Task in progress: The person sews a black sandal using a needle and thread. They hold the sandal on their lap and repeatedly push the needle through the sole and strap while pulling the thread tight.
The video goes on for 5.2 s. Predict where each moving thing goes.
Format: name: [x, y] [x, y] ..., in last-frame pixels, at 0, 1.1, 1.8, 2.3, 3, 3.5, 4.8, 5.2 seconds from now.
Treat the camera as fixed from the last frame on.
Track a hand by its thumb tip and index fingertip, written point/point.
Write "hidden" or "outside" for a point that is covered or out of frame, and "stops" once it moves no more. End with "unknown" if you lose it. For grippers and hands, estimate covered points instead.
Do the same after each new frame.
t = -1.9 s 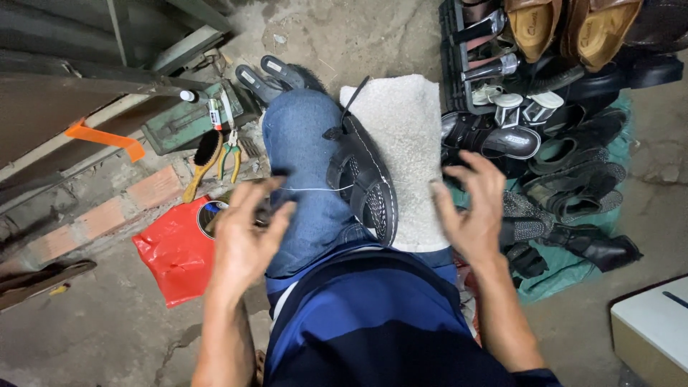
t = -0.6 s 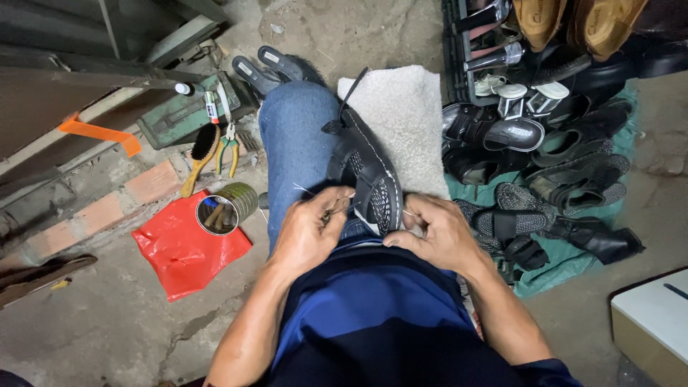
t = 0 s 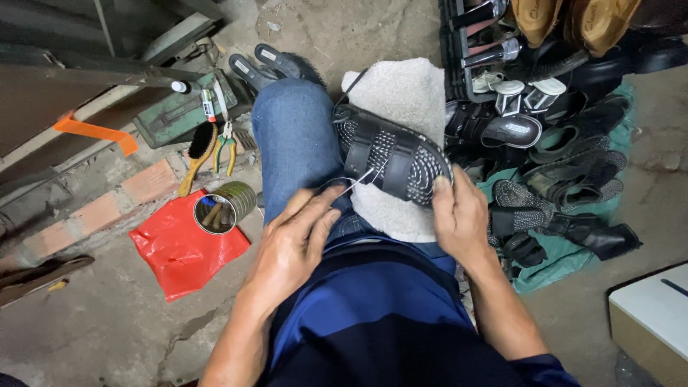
black strapped sandal: [391, 154] [392, 155] [394, 148] [395, 142] [389, 154] [384, 147] [352, 155] [348, 158]
sewing awl needle: [349, 187] [356, 197] [358, 185] [362, 182] hidden hidden [337, 179] [331, 178]
white thread: [342, 180] [324, 187] [324, 187] [324, 187] hidden hidden [400, 155] [389, 168]
left hand: [334, 212]/[343, 189] [345, 225]/[362, 211] [364, 197]/[381, 179] [365, 193]/[379, 177] [353, 197]/[370, 176] [357, 173]/[378, 165] [353, 183]/[348, 182] [348, 183]/[328, 186]
right hand: [442, 179]/[438, 190] [441, 181]/[431, 192] [456, 153]/[436, 152] [461, 152]/[442, 150] [423, 174]/[419, 185] [398, 181]/[419, 197] [423, 185]/[410, 189] [405, 177]/[390, 144]

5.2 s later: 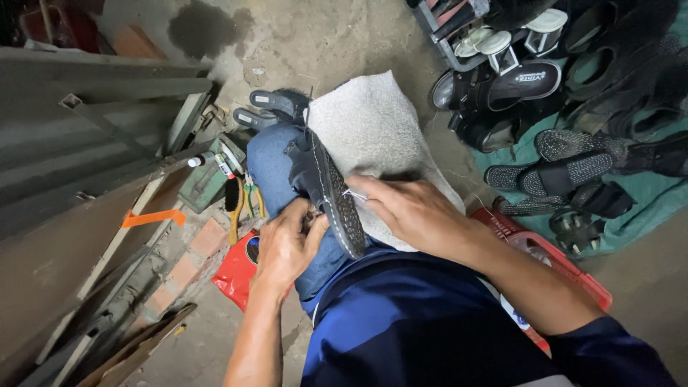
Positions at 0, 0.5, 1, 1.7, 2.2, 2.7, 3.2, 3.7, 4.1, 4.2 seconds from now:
black strapped sandal: [325, 191] [328, 189] [328, 194] [340, 184] [343, 184] [340, 189] [340, 189] [340, 189] [346, 182] [345, 182]
sewing awl needle: [312, 217] [298, 234] [318, 235] [321, 233] [312, 236] [303, 237] [289, 249] [319, 236] [308, 244] [309, 241]
white thread: [355, 196] [311, 211] [313, 207] [338, 221] [364, 206] [391, 192] [300, 218] [371, 199] [331, 225] [328, 224]
left hand: [328, 217]/[313, 224] [316, 239]/[290, 253] [326, 230]/[326, 209] [328, 214]/[328, 230] [338, 207]/[336, 196] [295, 248]/[300, 243] [313, 236]/[285, 206] [326, 246]/[329, 228] [322, 232]/[329, 217] [329, 231]/[336, 213]
right hand: [371, 202]/[344, 176] [373, 206]/[354, 209] [359, 264]/[351, 202] [370, 239]/[412, 236] [371, 240]/[406, 234] [435, 172]/[444, 194] [372, 198]/[364, 184] [388, 221]/[369, 186] [376, 245]/[402, 222] [374, 243]/[407, 232]

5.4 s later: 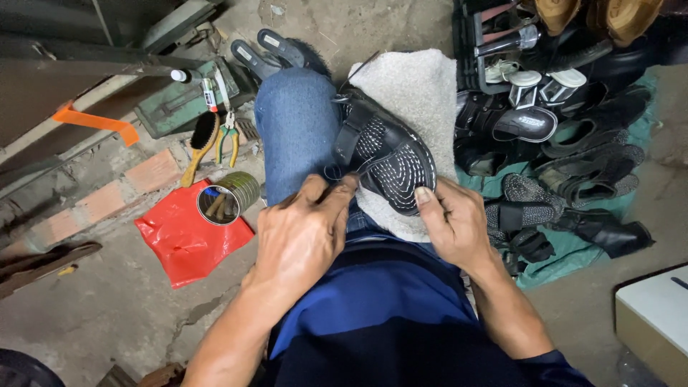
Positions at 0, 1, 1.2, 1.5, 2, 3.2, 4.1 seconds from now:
black strapped sandal: [385, 148] [389, 147] [387, 148] [383, 152] [374, 147] [353, 155] [349, 158]
sewing awl needle: [346, 177] hidden hidden hidden hidden hidden [300, 210]
white thread: [333, 172] hidden hidden hidden hidden [384, 166] [340, 186]
left hand: [342, 206]/[353, 176] [350, 194]/[370, 180] [353, 190]/[369, 181] [356, 181]/[359, 182] [361, 170]/[369, 175] [358, 177]/[350, 181] [313, 227]/[276, 214]
right hand: [422, 194]/[430, 216] [432, 184]/[435, 210] [423, 189]/[425, 206] [394, 192]/[417, 196] [380, 194]/[404, 191] [392, 172]/[385, 161] [405, 195]/[390, 179]

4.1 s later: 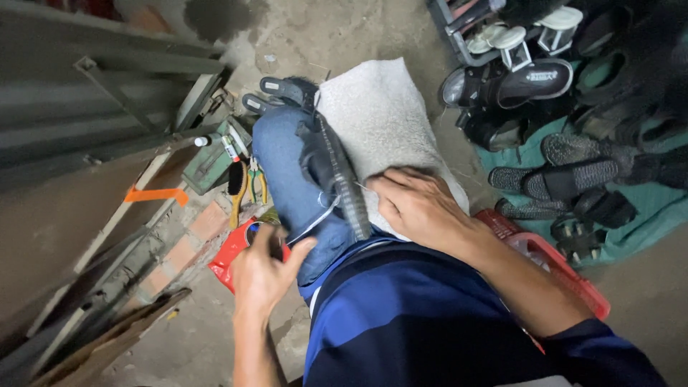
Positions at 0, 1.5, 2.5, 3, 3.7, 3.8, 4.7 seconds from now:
sewing awl needle: [301, 231] [334, 257] [360, 218] [367, 210] [373, 208] [347, 232] [324, 231]
white thread: [328, 202] [347, 221] [393, 232] [394, 228] [396, 225] [373, 221] [341, 213]
left hand: [313, 244]/[283, 239] [351, 239]/[337, 265] [341, 204]/[336, 217] [343, 199]/[342, 196] [353, 209]/[350, 208] [353, 225]/[351, 222] [336, 228]/[328, 215]
right hand: [383, 196]/[367, 185] [362, 249]/[370, 211] [366, 236]/[397, 236] [367, 230]/[395, 233] [373, 226]/[400, 231] [374, 226]/[400, 229] [378, 183]/[374, 184]

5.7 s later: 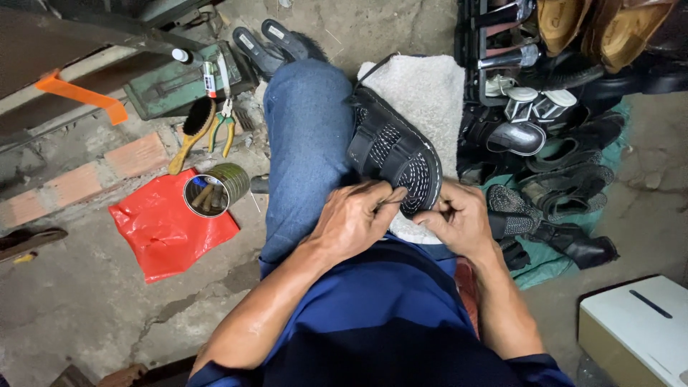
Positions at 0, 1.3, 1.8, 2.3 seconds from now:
black strapped sandal: [393, 151] [408, 146] stops
left hand: [400, 193]/[378, 214] [381, 202]/[397, 185] [385, 197]/[400, 184] [388, 186]/[397, 175]
right hand: [413, 217]/[438, 216] [443, 187]/[441, 205] [444, 189]/[442, 206] [416, 187]/[434, 194]

